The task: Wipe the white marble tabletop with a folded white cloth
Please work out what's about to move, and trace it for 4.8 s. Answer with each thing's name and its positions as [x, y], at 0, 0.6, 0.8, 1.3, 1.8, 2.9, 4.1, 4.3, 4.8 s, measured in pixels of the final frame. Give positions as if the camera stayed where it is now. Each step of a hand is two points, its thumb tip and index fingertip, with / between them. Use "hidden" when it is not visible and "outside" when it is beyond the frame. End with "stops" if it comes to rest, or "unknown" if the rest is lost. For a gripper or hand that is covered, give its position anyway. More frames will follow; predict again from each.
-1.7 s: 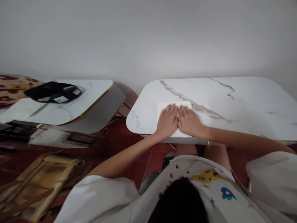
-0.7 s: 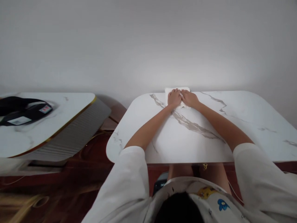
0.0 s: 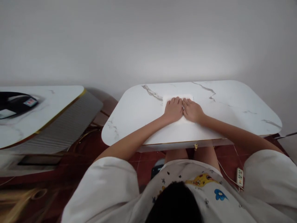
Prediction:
folded white cloth: [180, 109] [198, 114] [193, 101] [187, 85] [195, 102] [200, 96] [216, 121] [228, 125] [218, 99]
left hand: [181, 107]/[182, 100] [201, 111]/[199, 102] [194, 99]/[191, 90] [190, 83]/[188, 79] [198, 99]/[195, 91] [202, 92]/[200, 87] [216, 118]/[216, 107] [228, 123]/[227, 111] [221, 95]/[220, 90]
right hand: [183, 109]/[182, 100] [203, 112]/[199, 103] [196, 100]/[193, 93] [193, 84]/[190, 79] [201, 101]/[198, 94] [205, 94]/[202, 89] [224, 119]/[217, 108] [237, 124]/[229, 112] [226, 98]/[221, 91]

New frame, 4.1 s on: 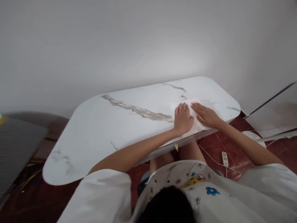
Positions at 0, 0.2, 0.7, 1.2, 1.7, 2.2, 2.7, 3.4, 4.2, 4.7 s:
folded white cloth: [191, 118] [202, 119] [191, 96] [186, 83] [202, 97] [221, 110] [203, 93] [220, 91] [168, 129] [73, 149]
left hand: [190, 115]/[189, 105] [202, 117]/[199, 106] [192, 92]/[191, 87] [188, 81]/[187, 78] [205, 95]/[202, 88] [224, 108]/[219, 99] [207, 90]/[204, 84] [224, 89]/[221, 84] [168, 129]/[171, 116] [70, 144]/[73, 131]
right hand: [198, 115]/[189, 105] [209, 116]/[200, 106] [197, 94]/[192, 88] [192, 82]/[189, 78] [208, 96]/[204, 90] [227, 109]/[221, 101] [209, 91]/[205, 86] [225, 91]/[221, 86] [171, 130]/[166, 117] [74, 146]/[76, 131]

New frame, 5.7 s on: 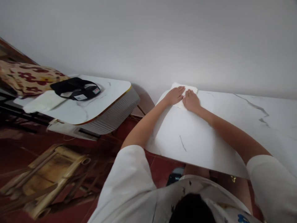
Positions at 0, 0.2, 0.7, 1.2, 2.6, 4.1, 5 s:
folded white cloth: [183, 96] [176, 106] [182, 133] [184, 100] [201, 138] [205, 122] [213, 106]
left hand: [183, 96]/[186, 89] [176, 105]/[179, 97] [183, 129]/[183, 117] [185, 99]/[186, 92] [205, 136]/[203, 122] [206, 122]/[207, 111] [216, 104]/[216, 98]
right hand: [183, 97]/[185, 91] [176, 106]/[178, 99] [186, 133]/[184, 121] [188, 100]/[187, 94] [208, 141]/[204, 127] [210, 126]/[209, 115] [219, 105]/[216, 97]

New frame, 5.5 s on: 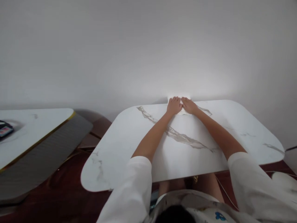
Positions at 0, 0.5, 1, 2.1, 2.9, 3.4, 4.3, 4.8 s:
folded white cloth: [179, 105] [180, 133] [199, 144] [201, 118] [221, 135] [201, 107] [228, 135] [247, 133]
left hand: [181, 104]/[180, 99] [182, 132]/[182, 122] [201, 142]/[199, 129] [205, 117]/[204, 110] [225, 131]/[223, 123] [205, 107]/[204, 103] [234, 135]/[229, 124] [252, 132]/[247, 123]
right hand: [183, 104]/[181, 99] [185, 133]/[184, 122] [203, 141]/[197, 129] [205, 117]/[203, 110] [228, 133]/[222, 122] [206, 108]/[203, 102] [236, 135]/[229, 124] [253, 133]/[245, 123]

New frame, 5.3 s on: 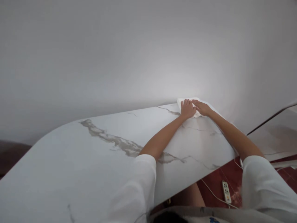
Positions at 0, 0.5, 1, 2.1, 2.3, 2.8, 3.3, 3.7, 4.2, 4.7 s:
folded white cloth: [190, 108] [207, 107] [228, 135] outside [8, 199] [80, 125] [80, 145] [53, 204] [94, 140] [110, 117]
left hand: [194, 106]/[192, 102] [211, 106]/[208, 101] [234, 136]/[230, 124] outside/[28, 196] [3, 196]/[23, 170] [76, 124]/[83, 115] [76, 144]/[87, 130] [47, 201]/[59, 171] [89, 138]/[95, 126] [109, 115]/[113, 109]
right hand: [194, 106]/[191, 102] [212, 107]/[207, 102] [235, 135]/[227, 124] outside/[19, 205] [7, 202]/[17, 176] [78, 126]/[81, 116] [76, 149]/[84, 132] [50, 211]/[55, 181] [94, 140]/[94, 128] [112, 118]/[113, 110]

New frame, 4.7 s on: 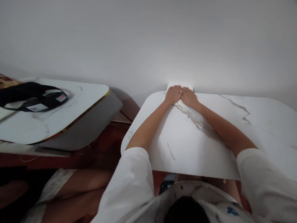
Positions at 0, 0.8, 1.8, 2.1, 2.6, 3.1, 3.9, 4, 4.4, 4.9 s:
folded white cloth: [180, 94] [168, 141] [193, 97] [193, 111] [186, 146] [201, 121] [207, 100] [209, 105] [202, 134] [226, 138]
left hand: [181, 92]/[182, 88] [170, 138]/[171, 124] [194, 96]/[195, 90] [194, 110]/[196, 102] [189, 144]/[189, 129] [204, 119]/[203, 109] [209, 99]/[210, 93] [210, 104]/[212, 97] [205, 132]/[207, 119] [228, 137]/[228, 124]
right hand: [182, 95]/[182, 89] [172, 145]/[171, 128] [195, 98]/[195, 92] [194, 113]/[196, 104] [191, 150]/[189, 133] [205, 122]/[202, 111] [210, 102]/[210, 95] [212, 107]/[212, 99] [206, 137]/[205, 123] [230, 141]/[227, 127]

